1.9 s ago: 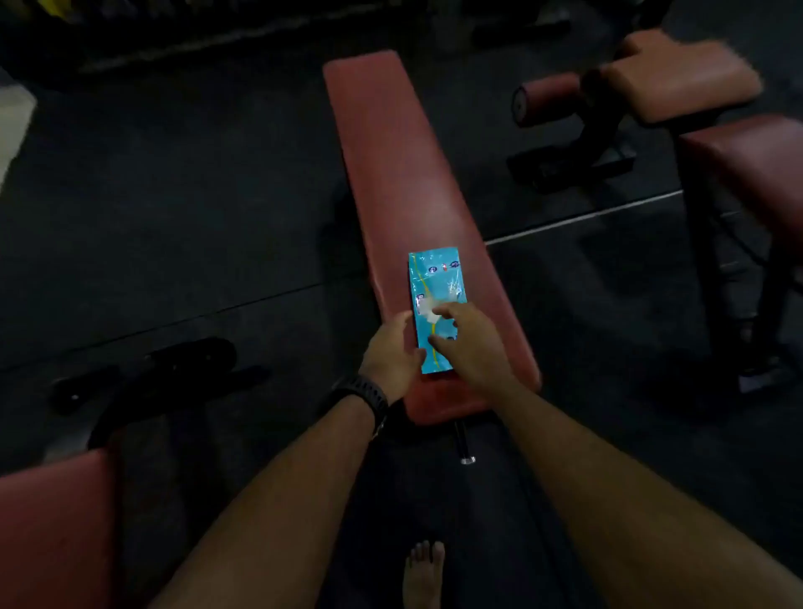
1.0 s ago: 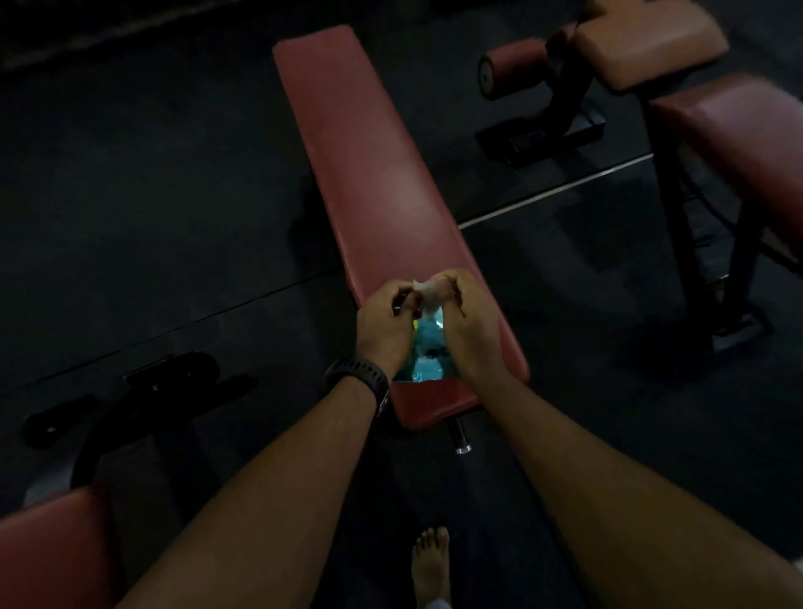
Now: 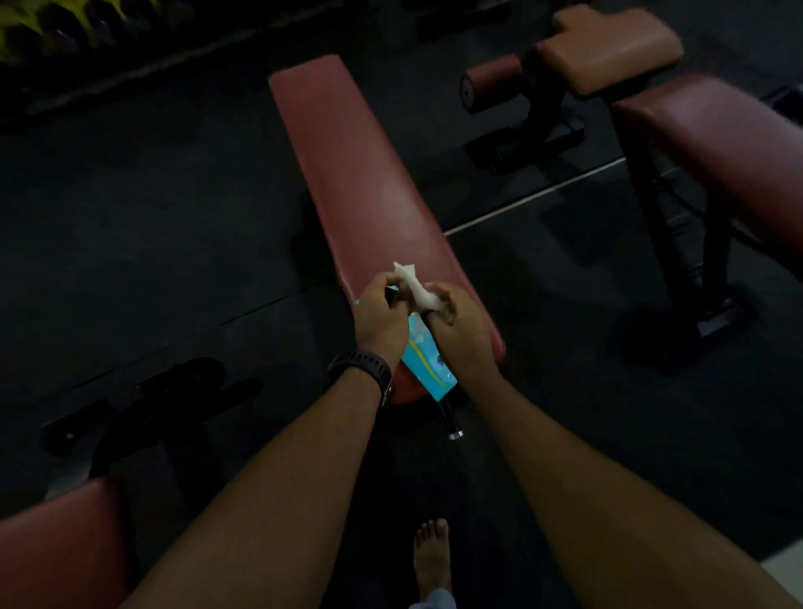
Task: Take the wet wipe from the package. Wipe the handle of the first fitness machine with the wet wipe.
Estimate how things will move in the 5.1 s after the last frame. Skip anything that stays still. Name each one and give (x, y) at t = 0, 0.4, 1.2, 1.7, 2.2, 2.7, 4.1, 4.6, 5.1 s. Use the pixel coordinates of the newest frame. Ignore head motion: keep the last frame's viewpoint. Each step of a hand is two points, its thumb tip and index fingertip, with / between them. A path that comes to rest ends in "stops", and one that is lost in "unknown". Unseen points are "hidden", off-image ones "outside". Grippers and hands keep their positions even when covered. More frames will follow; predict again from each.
white wet wipe: (418, 290) (637, 201) hidden hidden hidden hidden hidden hidden hidden
left hand: (402, 290)/(406, 283) (602, 157)/(581, 184) unknown
right hand: (427, 310)/(425, 295) (661, 206)/(617, 238) unknown

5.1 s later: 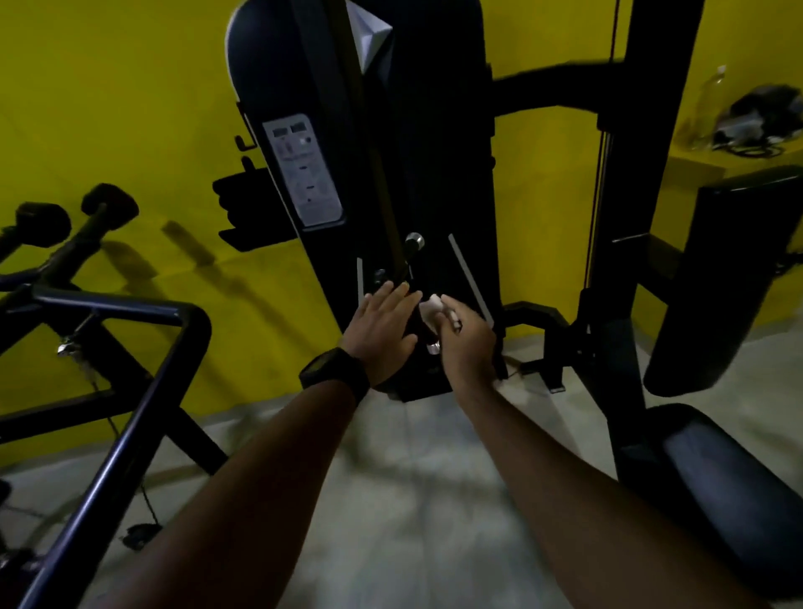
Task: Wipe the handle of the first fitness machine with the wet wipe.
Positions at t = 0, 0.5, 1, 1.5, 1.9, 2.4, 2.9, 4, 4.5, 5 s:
white wet wipe: (434, 313) (401, 307) (404, 294) (408, 297) (411, 300) (415, 304) hidden (422, 302) (421, 298) (420, 294)
left hand: (412, 333)/(417, 286) (392, 300)/(406, 274) (387, 302)/(405, 272) (385, 303)/(405, 272) (389, 298)/(404, 271) (385, 304)/(404, 273) (387, 303)/(406, 271) (385, 305)/(403, 274) (388, 302)/(404, 273) (390, 298)/(405, 272)
right hand: (441, 314)/(443, 295) (398, 301)/(408, 291) (406, 289)/(399, 289) (412, 285)/(400, 291) (404, 292)/(411, 282) (415, 312)/(419, 298) (414, 321)/(416, 297) (418, 317)/(423, 298) (410, 306)/(405, 284) (422, 325)/(422, 301)

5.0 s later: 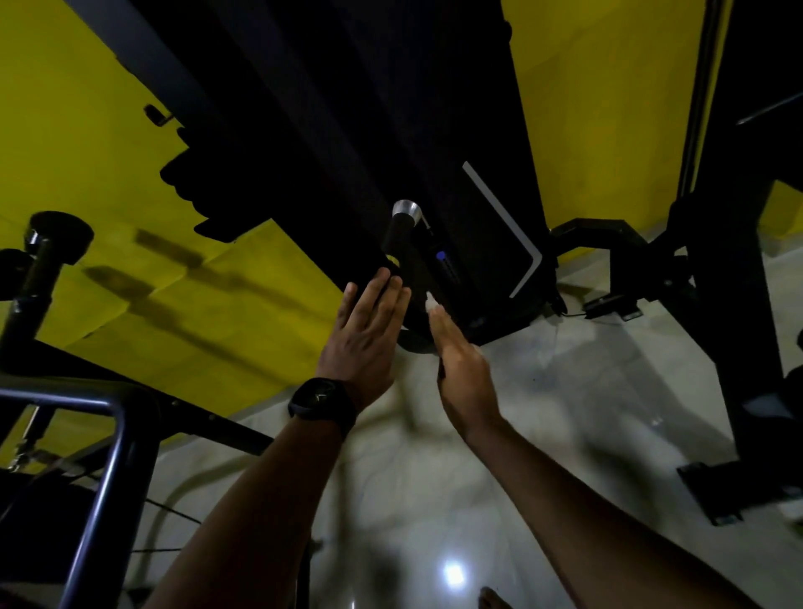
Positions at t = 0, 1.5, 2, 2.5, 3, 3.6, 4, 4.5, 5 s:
white wet wipe: (430, 301) (442, 315) (442, 312) (443, 325) (449, 335) (429, 317) (423, 300) (423, 295) (420, 314)
right hand: (442, 349)/(435, 310) (442, 348)/(445, 311) (447, 311)/(440, 309) (441, 342)/(448, 317) (447, 351)/(453, 326) (424, 335)/(431, 310) (424, 305)/(417, 296) (418, 295)/(408, 294) (407, 342)/(425, 310)

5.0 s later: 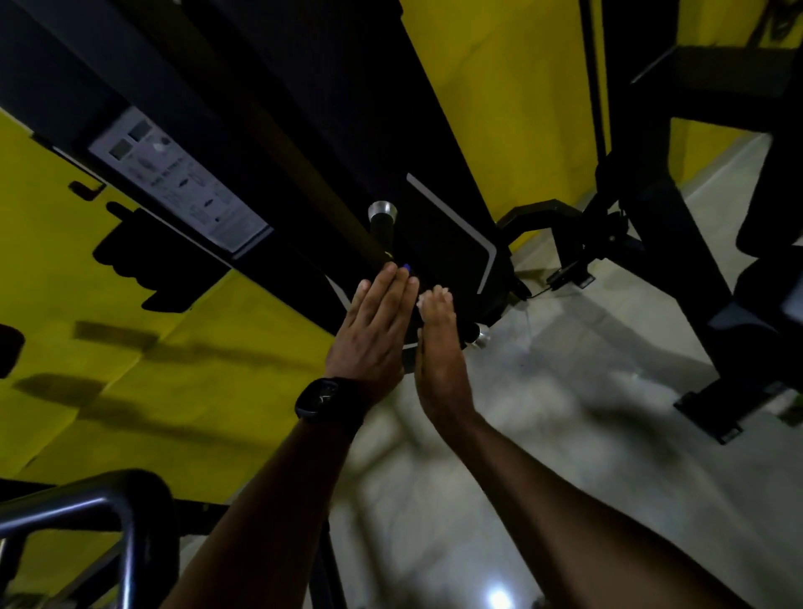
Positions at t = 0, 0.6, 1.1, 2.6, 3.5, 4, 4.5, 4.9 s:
white wet wipe: (424, 301) (422, 297) (414, 323) (441, 299) (422, 295) (416, 291) (410, 287) (430, 302)
left hand: (396, 327)/(408, 273) (381, 322)/(407, 274) (384, 322)/(407, 274) (392, 328)/(410, 272) (390, 324)/(407, 268) (393, 311)/(400, 268) (398, 297)/(393, 252) (390, 299)/(396, 252)
right hand: (419, 333)/(428, 296) (449, 339)/(415, 310) (451, 341)/(417, 320) (448, 296)/(438, 300) (431, 327)/(427, 290) (415, 315)/(416, 278) (416, 291)/(408, 276) (434, 302)/(419, 294)

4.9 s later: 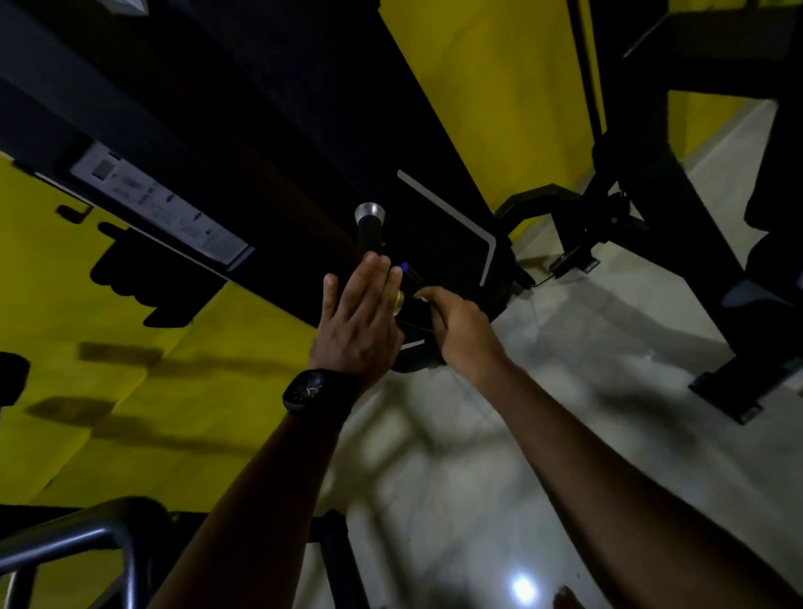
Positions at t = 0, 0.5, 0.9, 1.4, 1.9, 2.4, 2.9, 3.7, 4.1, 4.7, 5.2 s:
white wet wipe: (424, 305) (450, 322) (449, 311) (456, 308) (456, 328) hidden hidden (420, 289) (421, 295) (429, 296) (452, 321)
right hand: (428, 305)/(412, 298) (461, 350)/(453, 308) (460, 320)/(452, 297) (464, 316)/(453, 307) (461, 351)/(465, 312) (410, 312)/(418, 283) (409, 308)/(409, 273) (419, 314)/(421, 286) (439, 325)/(431, 287) (449, 305)/(433, 299) (458, 350)/(456, 321)

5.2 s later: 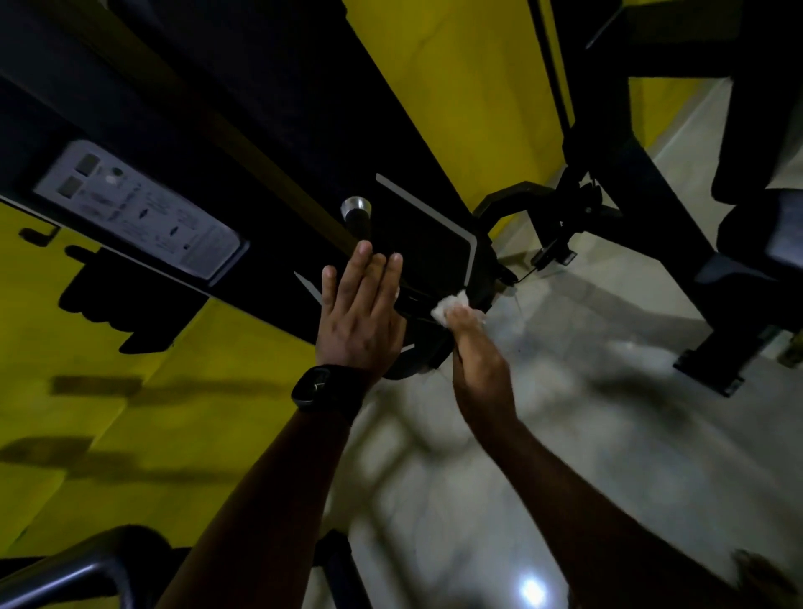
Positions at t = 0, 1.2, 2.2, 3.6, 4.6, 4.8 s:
white wet wipe: (449, 309) (422, 325) (403, 285) (410, 282) (452, 322) (448, 307)
right hand: (458, 337)/(453, 308) (428, 323)/(428, 309) (405, 303)/(405, 270) (417, 285)/(408, 294) (467, 344)/(456, 320) (459, 318)/(449, 298)

